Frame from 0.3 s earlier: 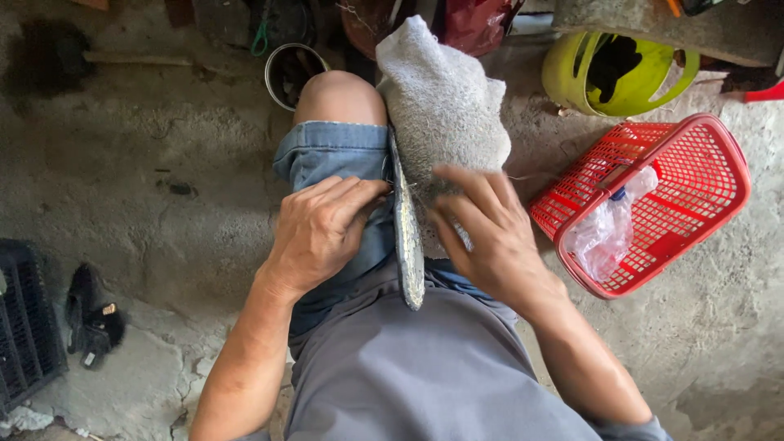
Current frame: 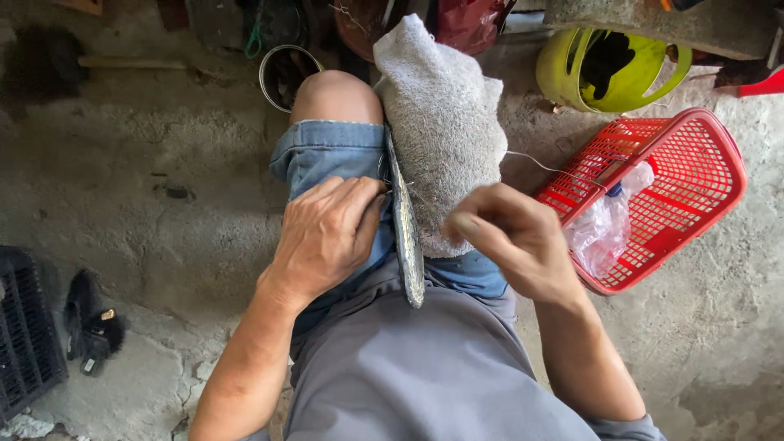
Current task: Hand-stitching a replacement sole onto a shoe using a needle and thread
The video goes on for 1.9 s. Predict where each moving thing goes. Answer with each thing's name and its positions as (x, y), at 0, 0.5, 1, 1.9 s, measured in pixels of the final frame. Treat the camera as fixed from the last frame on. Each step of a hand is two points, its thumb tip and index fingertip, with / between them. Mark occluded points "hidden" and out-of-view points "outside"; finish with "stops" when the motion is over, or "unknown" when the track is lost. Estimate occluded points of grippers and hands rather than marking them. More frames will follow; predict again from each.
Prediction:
shoe with dark sole: (405, 227) (405, 221) (358, 229) (403, 227)
stitching awl needle: (382, 189) (382, 187) (282, 237) (305, 236)
white thread: (527, 159) (516, 169) (517, 181) (490, 240)
left hand: (383, 197)/(378, 205) (380, 190)/(376, 198) (321, 236)/(267, 256) (340, 236)/(330, 233)
right hand: (463, 220)/(453, 220) (425, 209)/(413, 171) (426, 237)/(421, 189) (410, 264)/(415, 203)

